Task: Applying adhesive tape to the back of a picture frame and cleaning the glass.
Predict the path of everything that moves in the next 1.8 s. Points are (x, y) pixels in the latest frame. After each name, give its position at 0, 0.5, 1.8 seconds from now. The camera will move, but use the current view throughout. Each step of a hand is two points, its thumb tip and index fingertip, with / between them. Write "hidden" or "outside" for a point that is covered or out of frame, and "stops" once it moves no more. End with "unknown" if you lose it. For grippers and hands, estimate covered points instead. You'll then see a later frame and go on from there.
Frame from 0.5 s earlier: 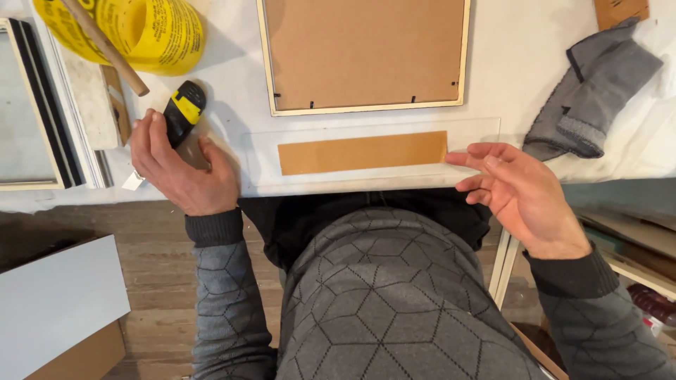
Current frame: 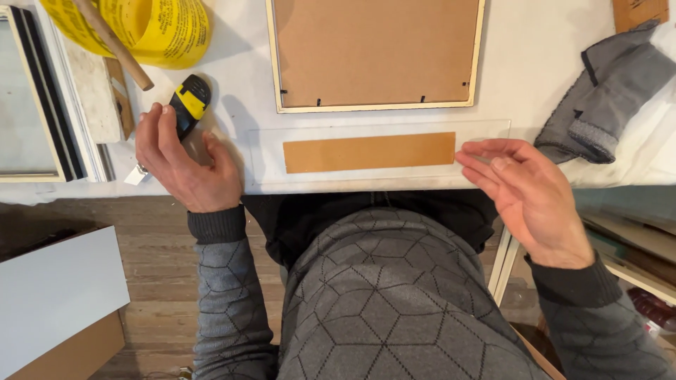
strip of brown adhesive tape: (370, 152) (369, 151) (342, 151)
left hand: (204, 140)/(167, 108) (203, 141)/(166, 109) (328, 184)/(296, 159)
right hand: (499, 158)/(484, 147) (495, 154)/(481, 145) (415, 125)/(412, 114)

